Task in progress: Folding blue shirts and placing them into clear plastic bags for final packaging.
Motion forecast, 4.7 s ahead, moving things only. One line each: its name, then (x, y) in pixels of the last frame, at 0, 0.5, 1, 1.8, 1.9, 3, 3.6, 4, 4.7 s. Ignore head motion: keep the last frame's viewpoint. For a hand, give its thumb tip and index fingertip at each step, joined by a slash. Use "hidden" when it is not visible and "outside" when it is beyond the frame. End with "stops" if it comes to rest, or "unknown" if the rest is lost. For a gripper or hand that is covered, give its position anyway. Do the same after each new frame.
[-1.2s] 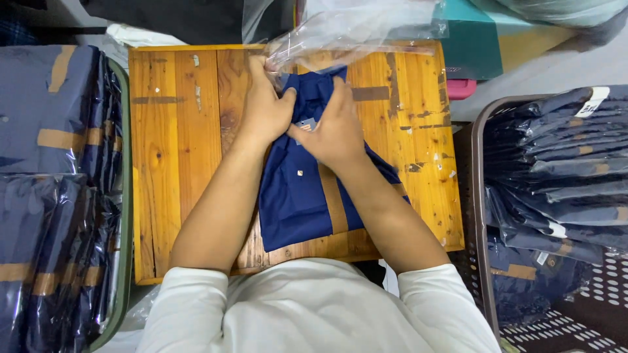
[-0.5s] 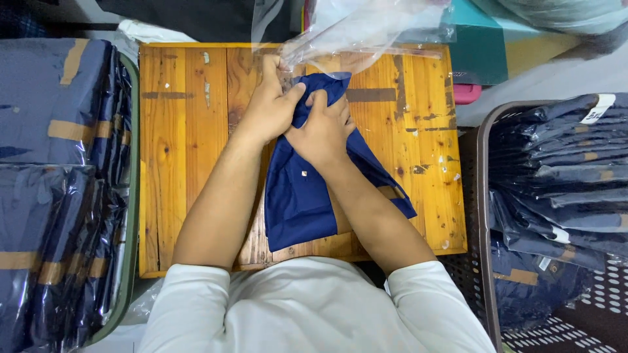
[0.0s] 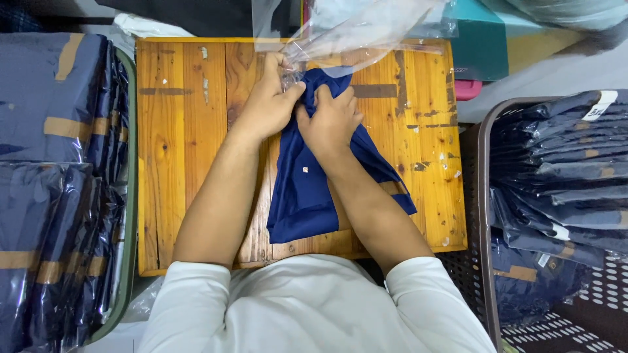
navy blue shirt with tan stripes: (328, 165) (330, 184) (342, 178) (339, 177) (337, 178) (338, 167) (334, 161) stops
clear plastic bag: (348, 31) (329, 30) (323, 62) (321, 48) (323, 53) (320, 62) (335, 65) (341, 59) (347, 61)
left hand: (299, 83)/(290, 72) (278, 76)/(273, 61) (285, 129)/(281, 116) (296, 94)/(304, 73) (302, 97)/(310, 74) (254, 104)/(243, 88) (271, 97)/(276, 84) (285, 96)/(286, 83) (309, 93)/(295, 90)
right hand: (302, 105)/(320, 104) (315, 132)/(323, 134) (345, 129)/(350, 127) (334, 128)/(341, 125) (330, 126)/(339, 121) (344, 105)/(350, 92) (342, 104)/(342, 101) (343, 101)/(348, 94) (340, 96)/(352, 90)

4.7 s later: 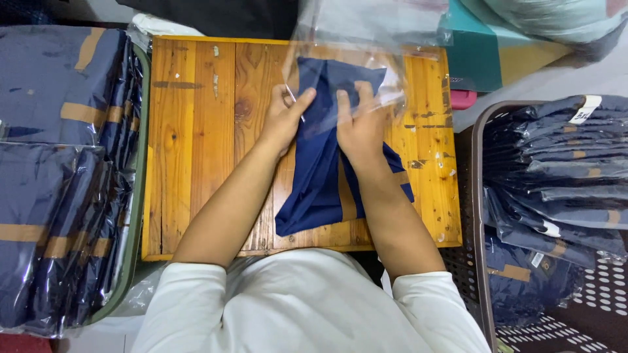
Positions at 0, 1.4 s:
clear plastic bag: (348, 61) (333, 65)
left hand: (312, 90)/(298, 88) (297, 118)/(300, 104)
right hand: (341, 91)/(352, 87) (326, 104)/(359, 64)

